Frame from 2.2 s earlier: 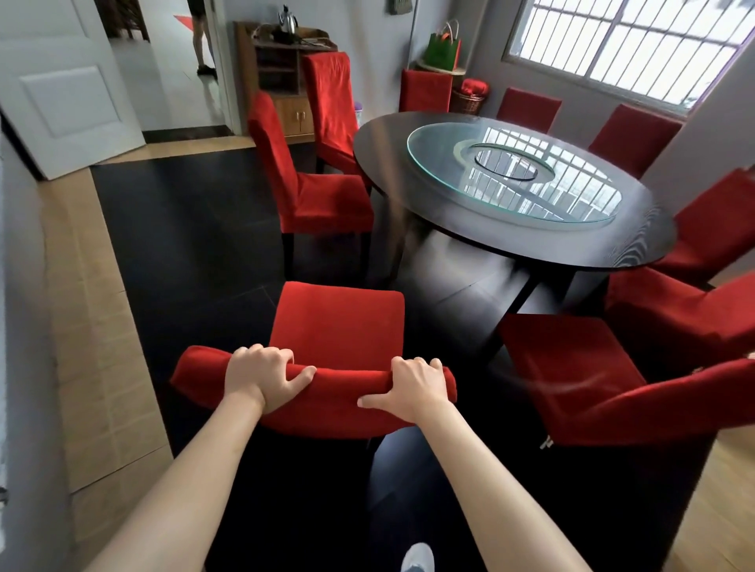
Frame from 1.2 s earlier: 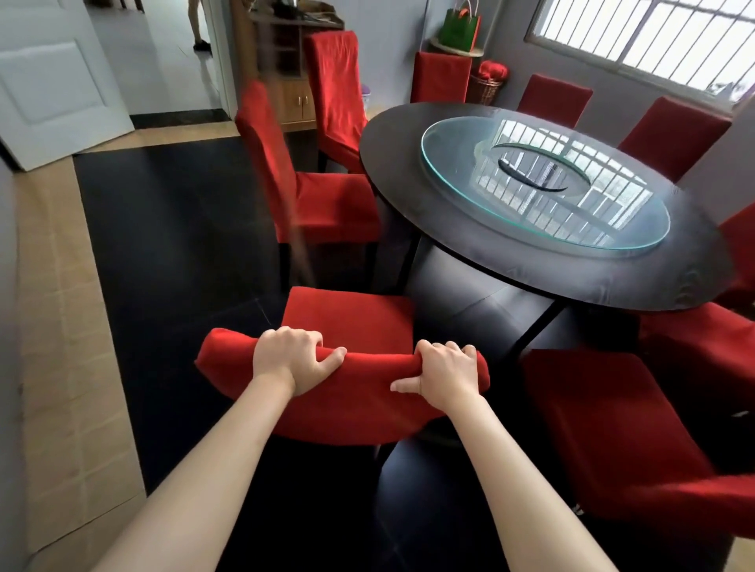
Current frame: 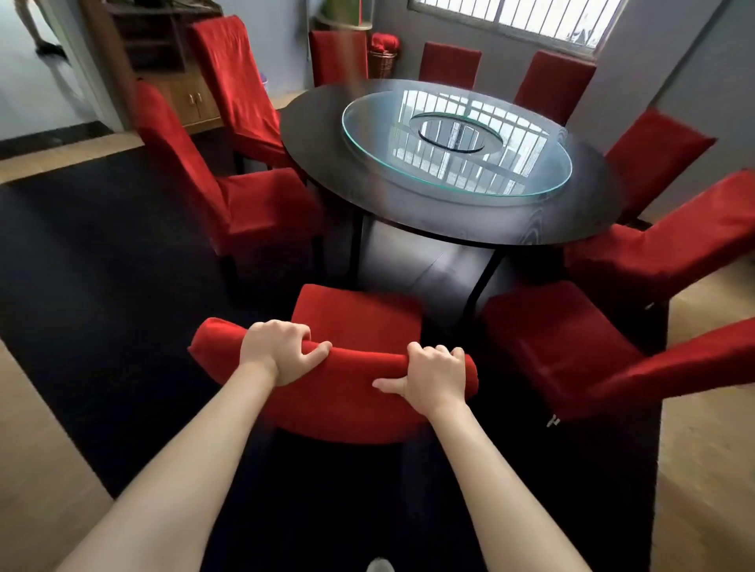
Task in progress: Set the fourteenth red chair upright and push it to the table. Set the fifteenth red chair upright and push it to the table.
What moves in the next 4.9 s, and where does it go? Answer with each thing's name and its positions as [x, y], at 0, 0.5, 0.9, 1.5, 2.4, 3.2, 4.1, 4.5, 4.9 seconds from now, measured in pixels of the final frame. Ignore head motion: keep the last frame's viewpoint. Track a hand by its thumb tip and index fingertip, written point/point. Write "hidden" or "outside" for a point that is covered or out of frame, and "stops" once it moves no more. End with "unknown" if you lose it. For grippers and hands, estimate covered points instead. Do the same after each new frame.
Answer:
red fabric-covered dining chair: [350, 372] [357, 358] [366, 339] [359, 335] [362, 331] [376, 321] [375, 320] stops
left hand: [327, 340]/[303, 343] [340, 310]/[318, 313] [361, 277]/[339, 283] [337, 264]/[320, 268] [317, 243]/[308, 248] [338, 232]/[321, 237] [334, 227]/[321, 235] stops
right hand: [372, 382]/[416, 361] [382, 349]/[422, 334] [398, 311]/[434, 301] [372, 302]/[414, 295] [348, 284]/[391, 284] [364, 269]/[402, 268] [364, 269]/[402, 267] [364, 268]/[402, 266] [368, 271]/[399, 260]

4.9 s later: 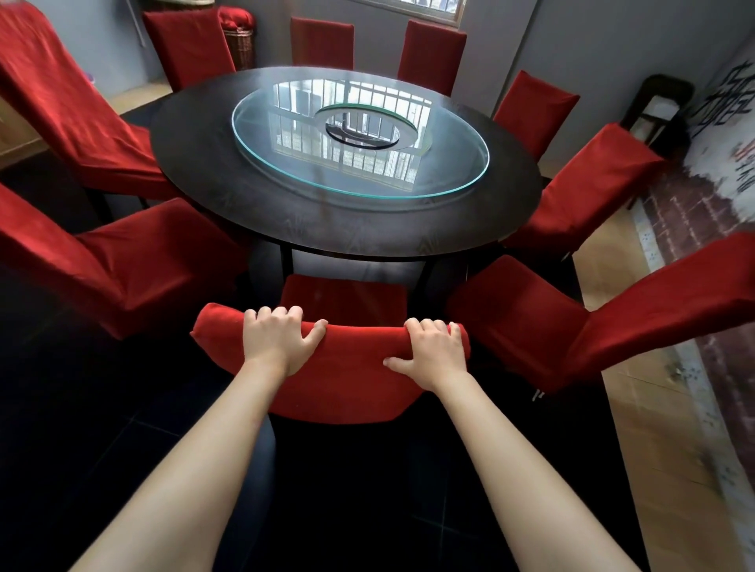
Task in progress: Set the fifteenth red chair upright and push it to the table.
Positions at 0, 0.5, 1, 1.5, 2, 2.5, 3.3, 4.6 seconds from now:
red fabric-covered dining chair: [342, 356] [310, 359] [460, 352] stops
red fabric-covered dining chair: [572, 330] [572, 330] [572, 330] [572, 330] [572, 330] [572, 330] [583, 308] [607, 307]
left hand: [320, 320]/[292, 321] [415, 350]/[385, 328] [590, 381]/[556, 351] [693, 336]/[666, 312] outside/[732, 286] outside/[747, 271] [744, 265]/[709, 250] [749, 279]/[716, 296]
right hand: [382, 356]/[408, 327] [520, 388]/[542, 341] [693, 418]/[713, 379] outside outside outside outside/[746, 233] [747, 280]/[713, 251]

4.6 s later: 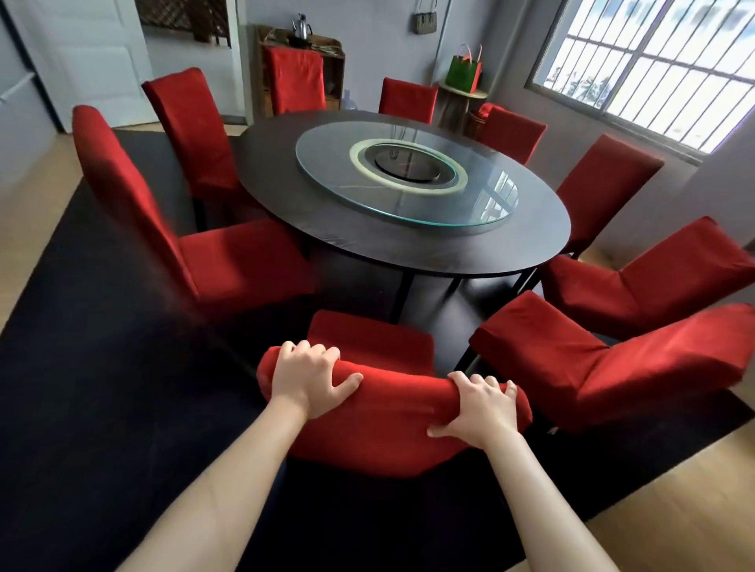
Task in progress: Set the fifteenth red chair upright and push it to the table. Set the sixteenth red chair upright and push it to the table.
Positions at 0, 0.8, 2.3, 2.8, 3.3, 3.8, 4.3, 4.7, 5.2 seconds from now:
red fabric-covered dining chair: [377, 395] [363, 370] [363, 366] [363, 367] [339, 351] [370, 358] stops
left hand: [358, 370]/[326, 366] [324, 315]/[302, 314] [323, 301]/[305, 301] [326, 303]/[320, 290] [415, 328]/[410, 307] [538, 370]/[525, 346] [612, 341]/[597, 320] [681, 351]/[667, 331] outside/[738, 332]
right hand: [423, 427]/[447, 375] [382, 381]/[411, 342] [377, 365]/[412, 331] [393, 377]/[426, 323] [490, 437]/[540, 389] [627, 475]/[677, 433] [678, 418]/[722, 389] [748, 405]/outside outside

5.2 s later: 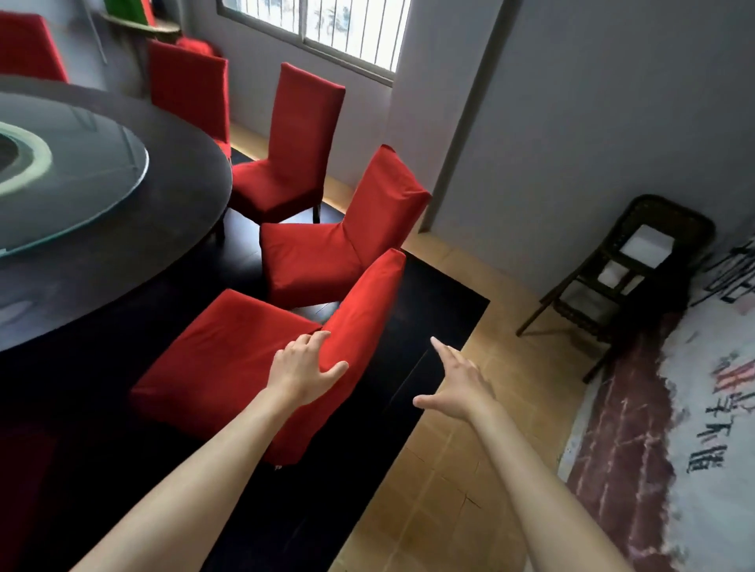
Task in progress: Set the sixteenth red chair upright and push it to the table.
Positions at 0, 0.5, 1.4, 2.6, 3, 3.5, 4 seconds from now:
red fabric-covered dining chair: [283, 366] [283, 366] [305, 347] [318, 346] [321, 346] [311, 350] [303, 355]
left hand: [346, 360]/[326, 330] [363, 326]/[340, 306] [358, 310]/[326, 310] [375, 323]/[346, 349] [373, 325]/[347, 351] [351, 340]/[321, 365] [328, 356]/[303, 382]
right hand: [413, 399]/[433, 335] [404, 333]/[407, 287] [387, 302]/[364, 276] [393, 306]/[364, 283] [391, 307]/[365, 283] [382, 324]/[356, 295] [370, 336]/[347, 304]

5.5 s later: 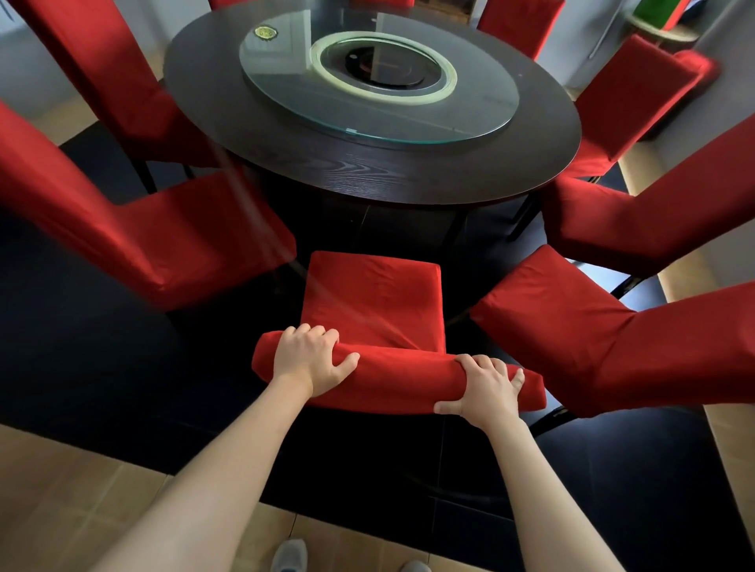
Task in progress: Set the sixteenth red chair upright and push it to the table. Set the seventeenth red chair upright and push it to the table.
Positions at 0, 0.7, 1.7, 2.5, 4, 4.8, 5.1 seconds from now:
red fabric-covered dining chair: [383, 346] [383, 344] [450, 348] stops
red fabric-covered dining chair: [613, 336] [613, 336] [613, 336] [613, 336] [612, 332] [594, 327] [599, 329]
left hand: [355, 349]/[330, 342] [354, 349]/[334, 337] [587, 377]/[557, 335] outside/[731, 319] outside outside/[748, 341] outside
right hand: [429, 404]/[455, 353] [429, 400]/[458, 348] [697, 421]/[729, 382] outside outside outside outside

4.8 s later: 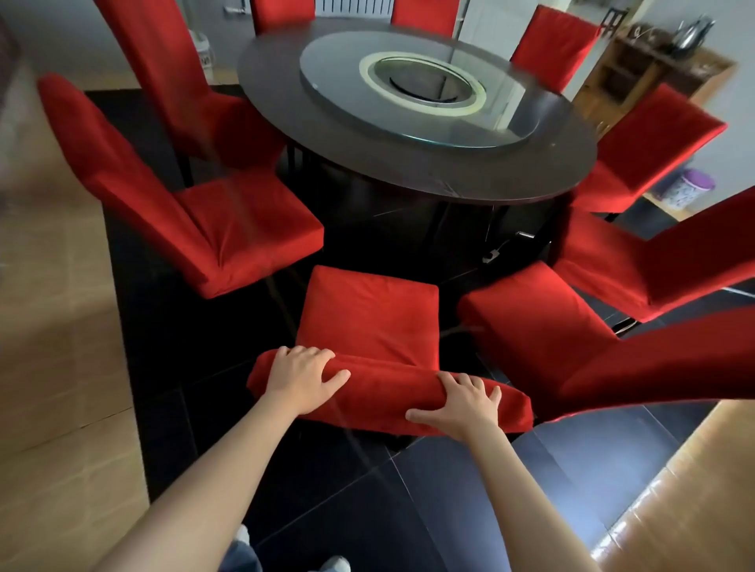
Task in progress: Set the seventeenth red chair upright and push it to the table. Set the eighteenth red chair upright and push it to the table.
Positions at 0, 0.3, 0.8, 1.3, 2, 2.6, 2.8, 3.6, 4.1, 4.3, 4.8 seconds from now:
red fabric-covered dining chair: [377, 360] [378, 365] [378, 363] [376, 354] [383, 316] [385, 309] [386, 307] [388, 305] [385, 305] [388, 305] [412, 313]
left hand: [346, 369]/[331, 353] [343, 371]/[328, 358] [340, 370]/[322, 363] [338, 355]/[319, 352] [348, 306]/[332, 303] [350, 299]/[335, 297] [351, 297]/[338, 293] [351, 296]/[337, 292] [351, 303]/[340, 292] [378, 302]/[370, 284] [528, 330]/[514, 305]
right hand: [404, 409]/[436, 370] [402, 414]/[434, 382] [401, 414]/[436, 377] [399, 399]/[438, 366] [400, 352]/[436, 326] [401, 345]/[436, 320] [402, 343]/[436, 318] [401, 343]/[437, 318] [411, 346]/[450, 316] [452, 349]/[494, 323] [619, 392]/[665, 361]

